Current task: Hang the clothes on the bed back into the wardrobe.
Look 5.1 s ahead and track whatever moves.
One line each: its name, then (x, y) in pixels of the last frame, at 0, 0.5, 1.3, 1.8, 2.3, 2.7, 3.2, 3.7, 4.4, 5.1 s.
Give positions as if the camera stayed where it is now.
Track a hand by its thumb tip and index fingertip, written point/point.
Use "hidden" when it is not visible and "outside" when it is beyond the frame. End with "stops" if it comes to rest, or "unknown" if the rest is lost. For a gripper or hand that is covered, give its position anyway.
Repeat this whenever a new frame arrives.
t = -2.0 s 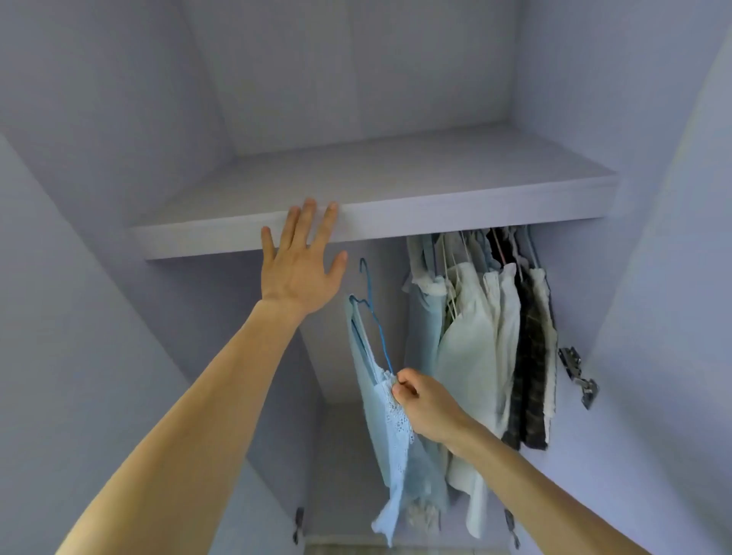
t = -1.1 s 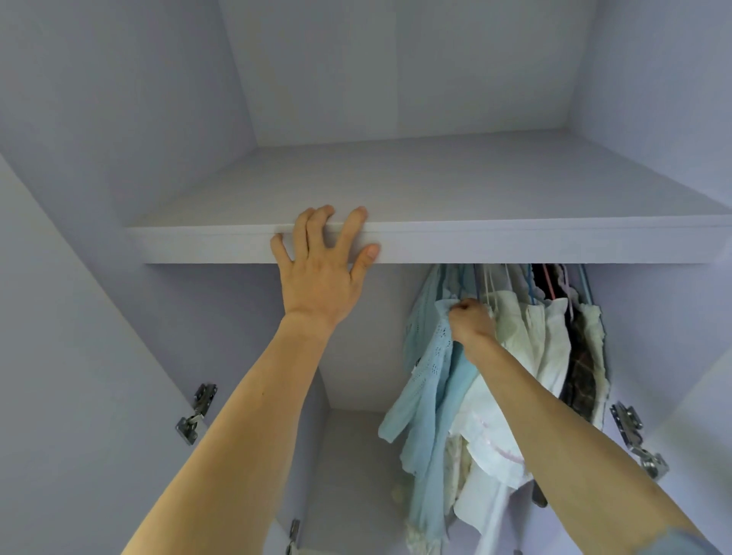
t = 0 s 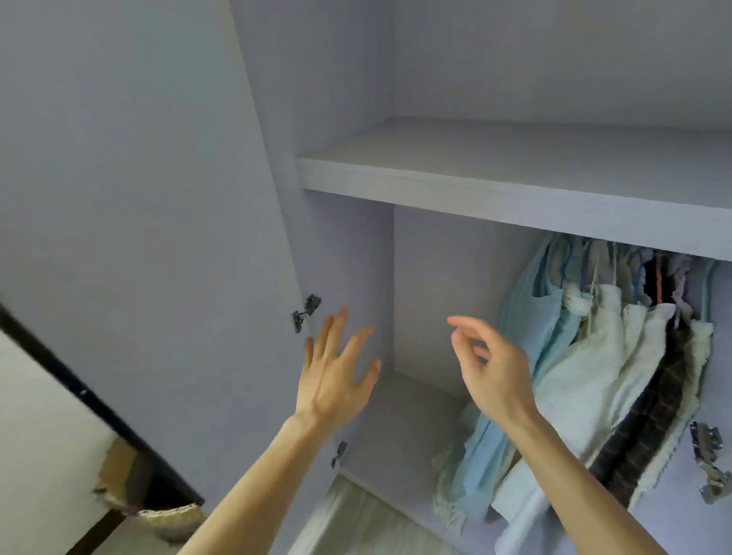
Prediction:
black fur-trimmed top on pink hanger: hidden hidden hidden hidden hidden hidden hidden outside (414, 542) (405, 474)
left hand: (375, 361)/(369, 323) outside unknown
right hand: (457, 336)/(447, 323) outside unknown

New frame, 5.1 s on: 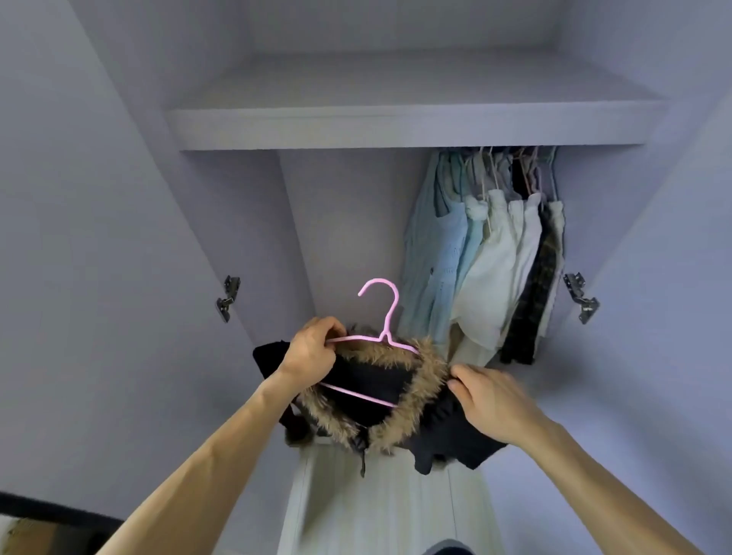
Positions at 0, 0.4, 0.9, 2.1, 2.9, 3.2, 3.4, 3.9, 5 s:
black fur-trimmed top on pink hanger: (389, 400) (403, 375) (411, 278) (416, 248) hidden hidden hidden hidden hidden
left hand: (325, 347)/(341, 339) (316, 223)/(308, 187) (344, 131)/(326, 95) (345, 126)/(323, 96) outside unknown
right hand: (451, 379)/(464, 390) (422, 327)/(425, 337) (421, 210)/(419, 214) (416, 230)/(422, 212) outside unknown

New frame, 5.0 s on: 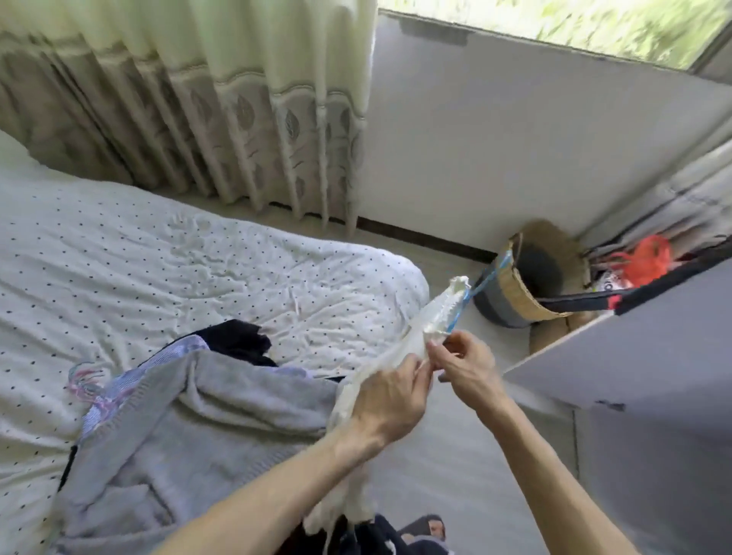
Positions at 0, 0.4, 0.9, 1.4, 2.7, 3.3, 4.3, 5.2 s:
cream long-sleeved top on blue hanger: (383, 383) (628, 400) outside outside outside outside outside outside
left hand: (428, 363)/(420, 376) (633, 313)/(636, 288) outside outside outside outside outside (356, 335)/(350, 322)
right hand: (427, 341)/(432, 350) (701, 418)/(716, 419) outside outside outside outside outside (459, 325)/(448, 312)

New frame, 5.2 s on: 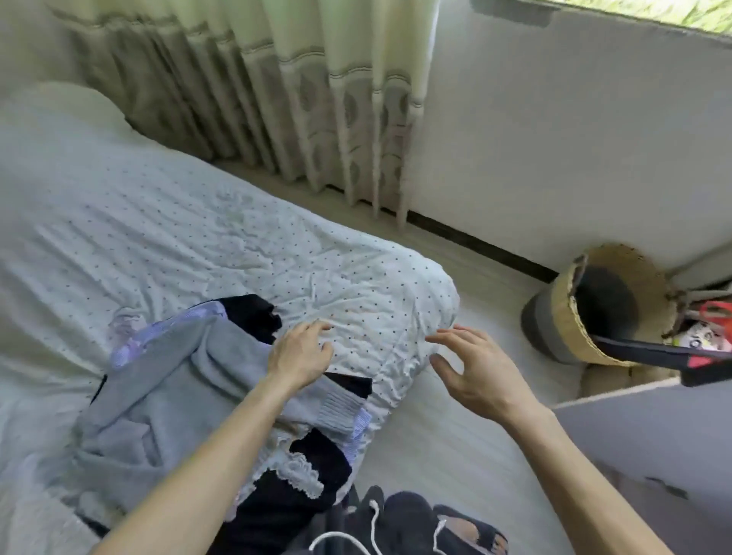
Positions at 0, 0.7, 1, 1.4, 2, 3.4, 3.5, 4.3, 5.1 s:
grey knit cardigan on pink hanger: (189, 406) (189, 406) (187, 416) (183, 415) (205, 412) outside outside outside outside
left hand: (329, 340)/(331, 325) (128, 411)/(117, 403) (116, 395)/(96, 393) (114, 395)/(108, 412) (269, 386)/(260, 398) outside outside outside outside
right hand: (432, 355)/(427, 337) (240, 396)/(232, 370) (247, 409)/(239, 378) (235, 396)/(236, 376) (255, 361)/(264, 371) outside outside outside outside

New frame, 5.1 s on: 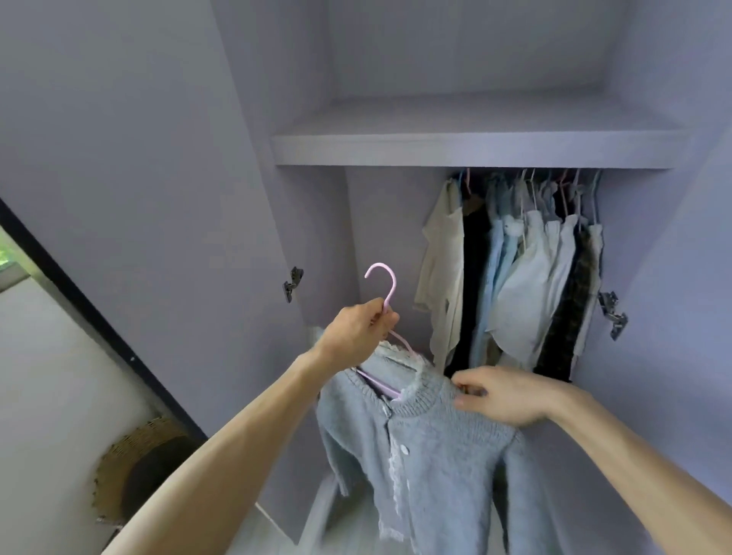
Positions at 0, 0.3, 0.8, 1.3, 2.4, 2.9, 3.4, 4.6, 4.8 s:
grey knit cardigan on pink hanger: (429, 452) (424, 373) (415, 310) (410, 256) (429, 269) (418, 241) hidden hidden hidden
left hand: (392, 308)/(384, 326) (394, 263)/(391, 272) (382, 149)/(380, 114) (396, 149)/(395, 120) (393, 152)/(384, 125) (321, 360)/(312, 326) outside unknown
right hand: (449, 398)/(469, 406) (423, 347)/(427, 349) (415, 276)/(416, 282) (418, 213)/(422, 221) (434, 241)/(435, 236) (360, 306)/(348, 304) outside outside outside

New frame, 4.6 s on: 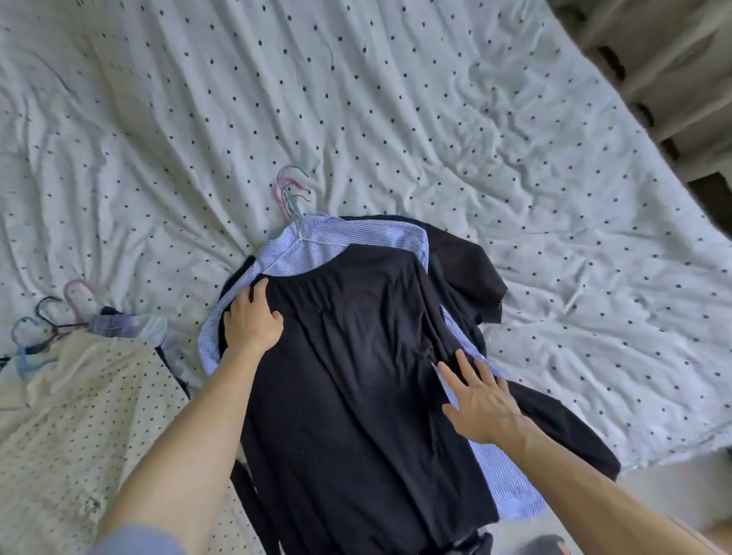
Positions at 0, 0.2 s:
left hand: (274, 314)/(259, 281) (266, 299)/(252, 277)

